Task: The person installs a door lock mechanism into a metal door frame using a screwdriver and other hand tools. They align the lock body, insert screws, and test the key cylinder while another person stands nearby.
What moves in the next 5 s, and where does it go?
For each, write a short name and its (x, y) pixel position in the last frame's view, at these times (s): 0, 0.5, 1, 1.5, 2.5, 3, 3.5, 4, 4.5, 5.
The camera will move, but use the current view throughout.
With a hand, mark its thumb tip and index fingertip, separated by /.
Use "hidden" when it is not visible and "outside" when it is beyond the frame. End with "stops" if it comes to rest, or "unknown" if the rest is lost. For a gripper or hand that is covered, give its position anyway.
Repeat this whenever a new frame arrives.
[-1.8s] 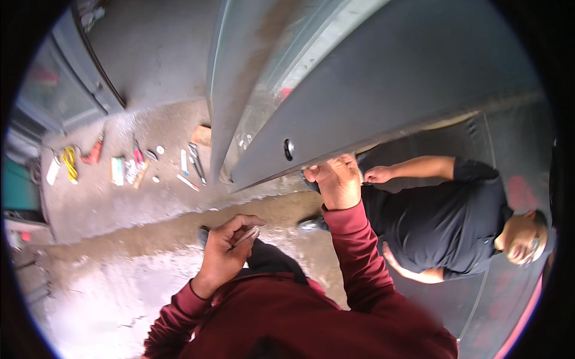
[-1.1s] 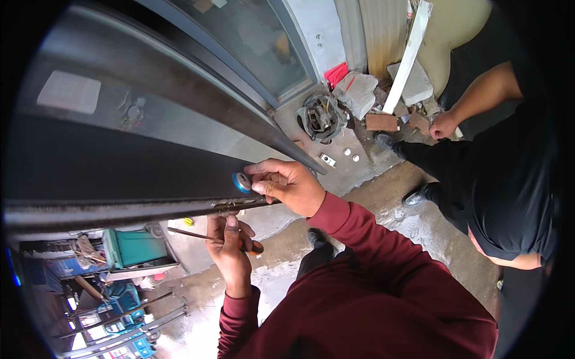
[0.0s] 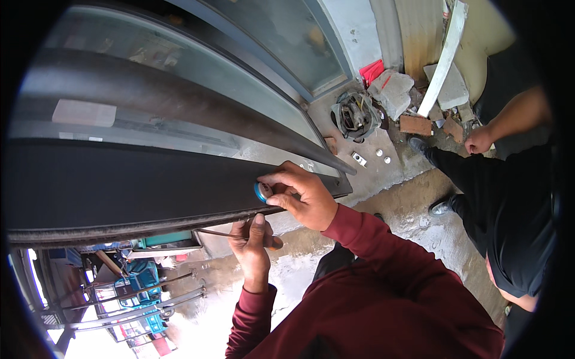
screwdriver with orange and black handle: (243, 237) (246, 233) (251, 233) (289, 264) (288, 256) (286, 250) (248, 251) (230, 242) (234, 239) (235, 240)
lock cylinder with blue ring: (263, 191) (267, 187) (300, 176) (337, 164) (322, 191) (344, 187) (299, 189) (263, 190) (258, 194) (259, 194)
left hand: (260, 216)/(261, 211) (263, 216)/(264, 205) (263, 233)/(263, 211) (294, 264)/(299, 256) (295, 255)/(299, 250) (292, 252)/(297, 246) (264, 244)/(261, 230) (250, 227)/(248, 208) (247, 221)/(250, 211) (249, 219)/(252, 213)
right hand: (271, 198)/(262, 179) (274, 194)/(268, 178) (292, 179)/(291, 175) (336, 176)/(343, 143) (309, 185)/(311, 174) (337, 182)/(342, 179) (299, 190)/(293, 188) (274, 199)/(267, 186) (268, 205)/(263, 184) (267, 201)/(260, 182)

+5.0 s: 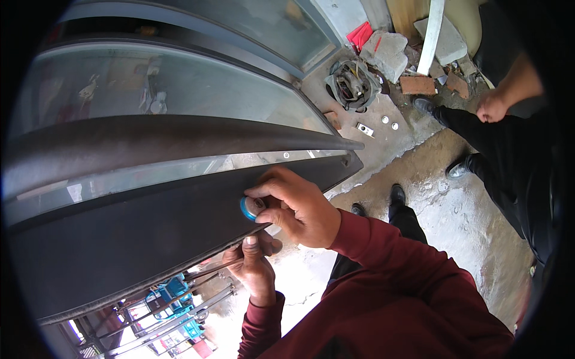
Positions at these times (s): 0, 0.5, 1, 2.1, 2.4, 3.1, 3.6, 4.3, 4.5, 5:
screwdriver with orange and black handle: (239, 260) (238, 260) (241, 254) (240, 245) (244, 254) (246, 257) (247, 259) (293, 269) (303, 277) (287, 300)
lock cylinder with blue ring: (252, 207) (255, 208) (256, 203) (252, 195) (251, 202) (253, 207) (253, 209) (250, 204) (250, 204) hidden
left hand: (250, 235)/(253, 225) (255, 234)/(258, 226) (258, 228)/(259, 221) (255, 226)/(253, 211) (249, 231)/(254, 218) (258, 228)/(257, 217) (260, 230)/(258, 219) (310, 262)/(318, 255) (317, 275)/(326, 269) (296, 297)/(301, 294)
right hand: (265, 212)/(251, 192) (266, 211)/(262, 198) (264, 207)/(258, 194) (291, 211)/(287, 193) (264, 211)/(255, 187) (265, 208)/(253, 194) (267, 214)/(257, 193) outside outside outside

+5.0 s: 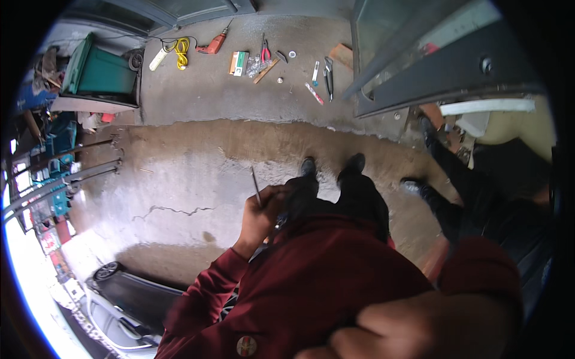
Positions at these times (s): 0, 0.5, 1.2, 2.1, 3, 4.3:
screwdriver with orange and black handle: (260, 197) (249, 210) (271, 172) hidden (254, 74) hidden
left hand: (279, 199)/(287, 197) (260, 202)/(267, 205) (273, 171)/(272, 177) (256, 177)/(257, 177) (254, 73)/(253, 73) (268, 77)/(267, 73)
right hand: outside (290, 169)/(295, 162) (310, 124)/(313, 126) (313, 105)/(314, 106) (283, 106)/(286, 110) (289, 83)/(285, 86)

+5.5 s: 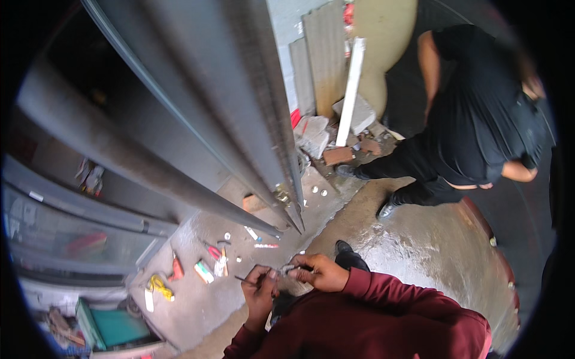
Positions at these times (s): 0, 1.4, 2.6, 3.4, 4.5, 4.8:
screwdriver with orange and black handle: (254, 285) (261, 242) (269, 244) (263, 245) (267, 232) (262, 247)
bunch of silver keys: (287, 268) (268, 194) (265, 201) (265, 204) (288, 168) (286, 171)
left hand: (272, 273)/(274, 276) (277, 221)/(263, 210) (278, 220)/(259, 211) (278, 221)/(259, 212) (282, 219)/(264, 205) (274, 232)/(262, 219)
right hand: (291, 277)/(291, 272) (287, 169)/(299, 175) (286, 168)/(295, 177) (273, 179)/(290, 188) (283, 162)/(298, 169) (283, 165)/(289, 171)

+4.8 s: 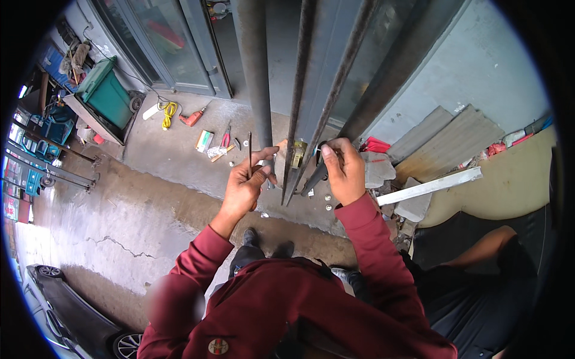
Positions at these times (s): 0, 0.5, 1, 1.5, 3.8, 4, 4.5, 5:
screwdriver with orange and black handle: (250, 165) (236, 184) (229, 195) (225, 199) (217, 207) stops
bunch of silver keys: (327, 154) (325, 160) (326, 154) (322, 154) (323, 150) (318, 150) stops
left hand: (268, 168)/(274, 152) (253, 183)/(260, 173) (247, 192)/(253, 184) (242, 196)/(249, 189) (232, 200)/(239, 196) stops
right hand: (328, 143)/(327, 152) (334, 135)/(324, 167) (324, 147)/(321, 160) (324, 144)/(321, 162) (318, 148)/(322, 156) (318, 144)/(318, 152) (317, 138)/(314, 155) (314, 142)/(314, 157)

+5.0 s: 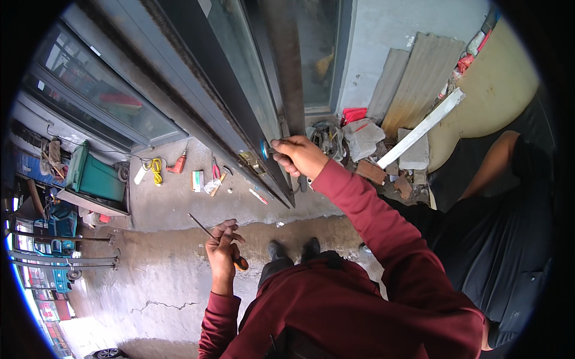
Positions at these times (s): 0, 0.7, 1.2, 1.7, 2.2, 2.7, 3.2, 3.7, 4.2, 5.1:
screwdriver with orange and black handle: (218, 241) (219, 242) (218, 241) (218, 244) (216, 250) (219, 253) (221, 252) (222, 250) (221, 252) (228, 241)
left hand: (229, 228)/(234, 223) (229, 229)/(235, 224) (229, 230)/(234, 224) (227, 231)/(233, 225) (227, 237)/(232, 233) (229, 241)/(234, 235) (231, 240)/(237, 234) (231, 238)/(237, 233) (229, 240)/(234, 234) (241, 231)/(246, 225)
right hand: (271, 144)/(278, 157) (275, 139)/(282, 153) (276, 136)/(279, 156) (276, 134)/(280, 158) (275, 137)/(278, 149) (277, 128)/(282, 155) (274, 145)/(282, 153) (274, 133)/(285, 158) (275, 150)/(282, 142) (262, 184)/(276, 182)

